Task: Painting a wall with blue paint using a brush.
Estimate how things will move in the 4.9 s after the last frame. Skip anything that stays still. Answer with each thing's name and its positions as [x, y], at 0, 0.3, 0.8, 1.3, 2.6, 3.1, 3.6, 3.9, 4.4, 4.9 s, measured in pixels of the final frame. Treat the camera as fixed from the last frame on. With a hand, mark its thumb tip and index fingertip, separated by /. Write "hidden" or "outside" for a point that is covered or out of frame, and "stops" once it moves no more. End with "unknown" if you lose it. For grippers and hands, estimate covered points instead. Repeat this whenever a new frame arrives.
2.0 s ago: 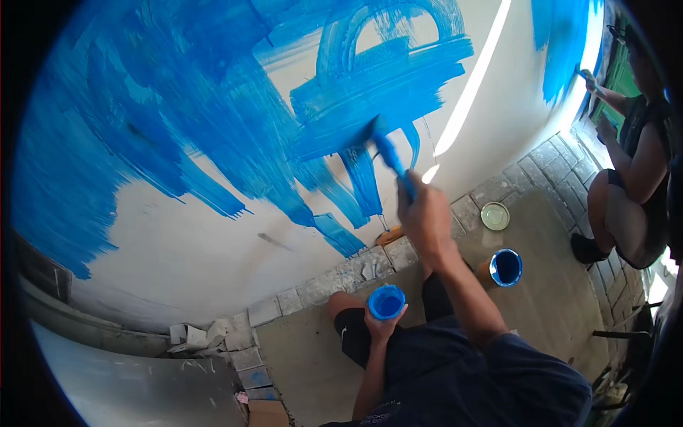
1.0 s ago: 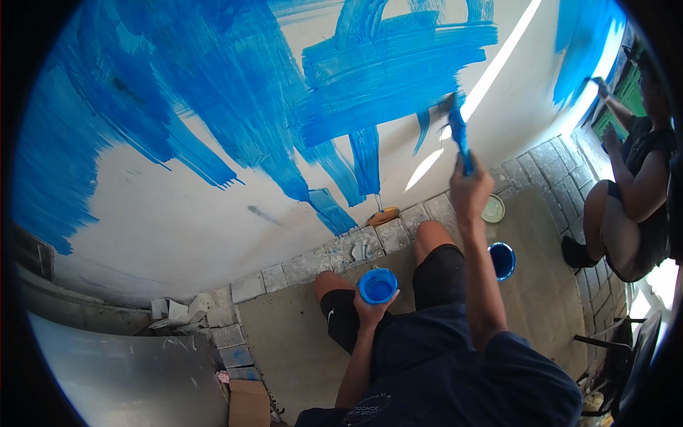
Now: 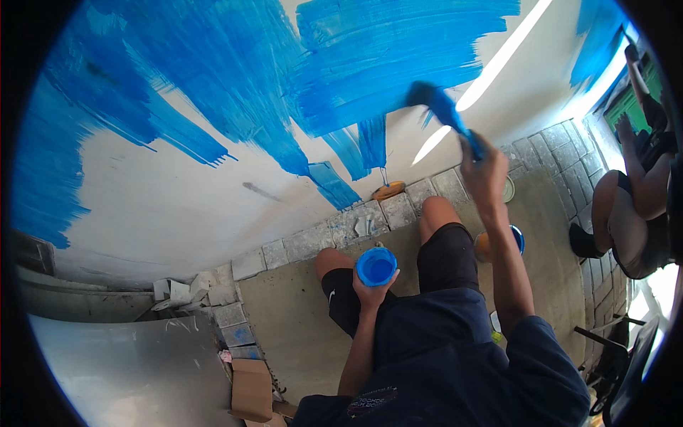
blue paintbrush: [446, 112] [490, 117] [357, 169] [451, 129] [475, 138] [344, 188] [468, 163] [421, 189] [395, 223] [412, 210]
right hand: [463, 140]/[466, 134] [496, 144]/[499, 141] [375, 203]/[380, 192] [463, 156]/[467, 148] [471, 167]/[474, 166] [373, 220]/[372, 206] [467, 183]/[470, 184] [430, 197]/[429, 206] [403, 225]/[408, 235] [406, 220]/[406, 227]

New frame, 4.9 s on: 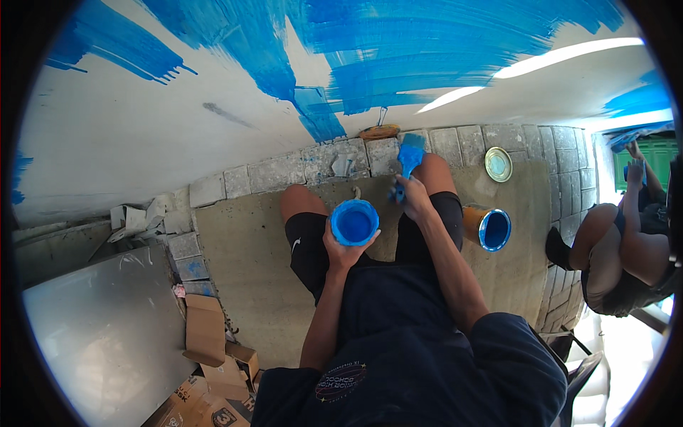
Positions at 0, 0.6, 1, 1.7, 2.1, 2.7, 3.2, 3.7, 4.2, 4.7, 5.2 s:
blue paintbrush: [409, 160] [412, 143] [423, 134] [421, 139] [436, 133] [562, 222] [489, 229] [492, 227] [427, 161] [388, 150] [375, 156]
orange paint can lid: [379, 132] [379, 132] [387, 131] [388, 135] [395, 130] [522, 199] [502, 228] stops
right hand: [399, 170]/[396, 177] [389, 128]/[387, 135] [390, 129]/[397, 132] [387, 135]/[404, 149] [400, 127]/[406, 139] [522, 221]/[534, 227] [484, 249]/[495, 248] [483, 246]/[493, 248] [424, 188]/[427, 194] [385, 153]/[382, 162] [377, 162]/[373, 177]

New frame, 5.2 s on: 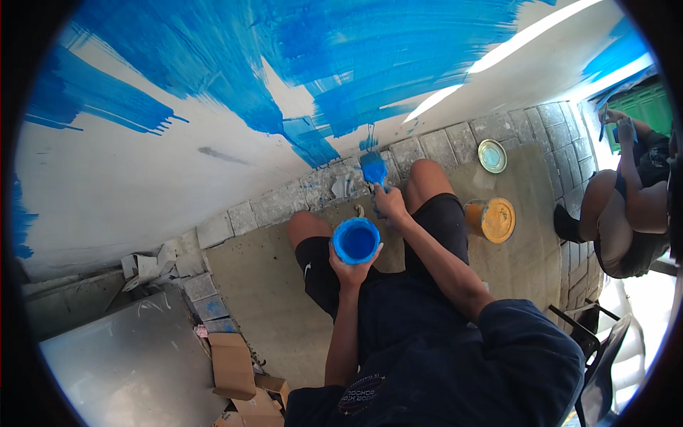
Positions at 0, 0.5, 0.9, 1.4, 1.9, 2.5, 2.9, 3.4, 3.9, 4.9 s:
blue paintbrush: [375, 171] [388, 159] [389, 139] [392, 146] [375, 133] [371, 167] [325, 157] [370, 162] [348, 141] outside
blue plastic paint cup: [355, 241] [367, 234] [359, 239] [369, 233] [359, 237] [359, 239] [343, 243] [360, 235] [359, 238] [366, 237]
left hand: [383, 245]/[352, 227] [386, 242]/[356, 225] [383, 244]/[351, 225] [396, 239]/[368, 218] [384, 244]/[352, 225] [379, 245]/[349, 227] [370, 245]/[336, 227] [377, 243]/[347, 224] [383, 242]/[351, 224] [390, 241]/[358, 223]
right hand: [377, 177]/[377, 191] [379, 171]/[378, 187] [387, 157]/[383, 176] [392, 164]/[392, 183] [380, 155]/[387, 180] [366, 176]/[370, 194] [331, 180]/[336, 188] [359, 180]/[361, 194] [352, 165]/[358, 186] [377, 50]/[354, 108]

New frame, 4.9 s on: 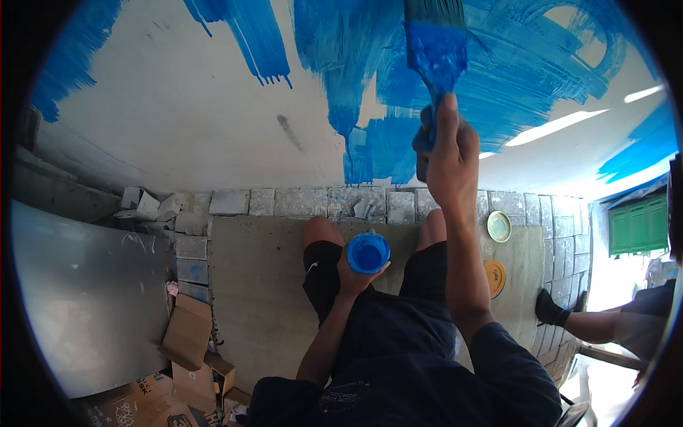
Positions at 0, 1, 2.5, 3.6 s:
blue paintbrush: [438, 62] [292, 67] [493, 229] [427, 264]
blue plastic paint cup: [368, 254] [349, 265] [352, 264] [386, 261]
left hand: [388, 263]/[366, 240] [370, 271]/[343, 253] [373, 274]/[352, 252] [399, 275]/[384, 243]
right hand: [444, 101]/[412, 135] [307, 102]/[313, 126] [487, 259]/[482, 255] [453, 280]/[455, 268]

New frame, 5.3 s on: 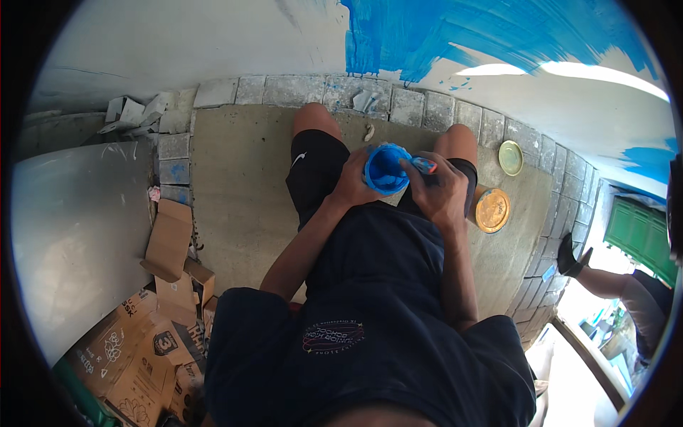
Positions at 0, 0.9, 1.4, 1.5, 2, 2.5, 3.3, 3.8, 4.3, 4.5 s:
blue paintbrush: [406, 167] [426, 170] [425, 168] [426, 167] [430, 163] [456, 85] [556, 81] [465, 4] [434, 40] [484, 10]
blue plastic paint cup: [385, 170] [383, 166] [383, 165] [383, 165] [384, 161] [380, 160] [378, 159] [376, 154] stops
left hand: [395, 189]/[385, 149] [399, 189]/[386, 147] [398, 186]/[384, 146] [398, 186]/[385, 147] [399, 184]/[385, 142] [395, 181]/[380, 144] [393, 177]/[376, 141] [394, 173]/[374, 136] stops
right hand: [411, 164]/[421, 159] [469, 168]/[464, 172] [472, 167]/[465, 172] [473, 168]/[465, 173] [472, 166]/[467, 170] [505, 114]/[497, 108] [585, 128]/[588, 122] [479, 30]/[485, 12] [453, 64]/[462, 47] [505, 36]/[516, 26]

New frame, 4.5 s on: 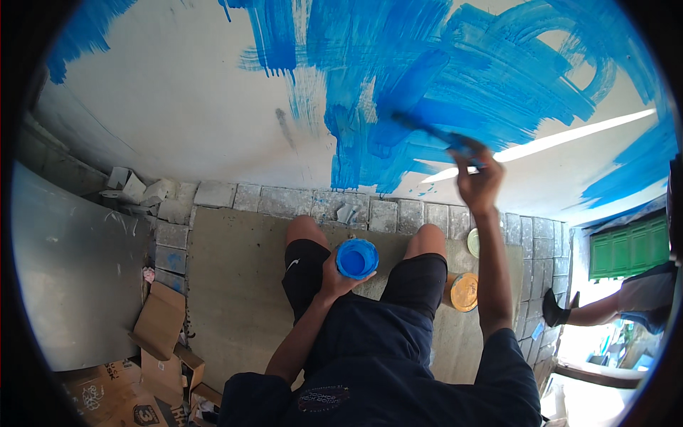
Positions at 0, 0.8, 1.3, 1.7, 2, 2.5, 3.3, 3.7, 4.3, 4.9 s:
blue paintbrush: [435, 132] [536, 158] [461, 146] [491, 141] [451, 153] [416, 87] [429, 57] [354, 175] [430, 82] [531, 77]
right hand: [451, 150]/[459, 140] [558, 188]/[560, 189] [453, 183]/[467, 181] [499, 177]/[509, 176] [472, 192]/[478, 188] [420, 147]/[426, 132] [423, 135]/[421, 118] [367, 213]/[352, 202] [424, 154]/[425, 139] [570, 117]/[579, 108]

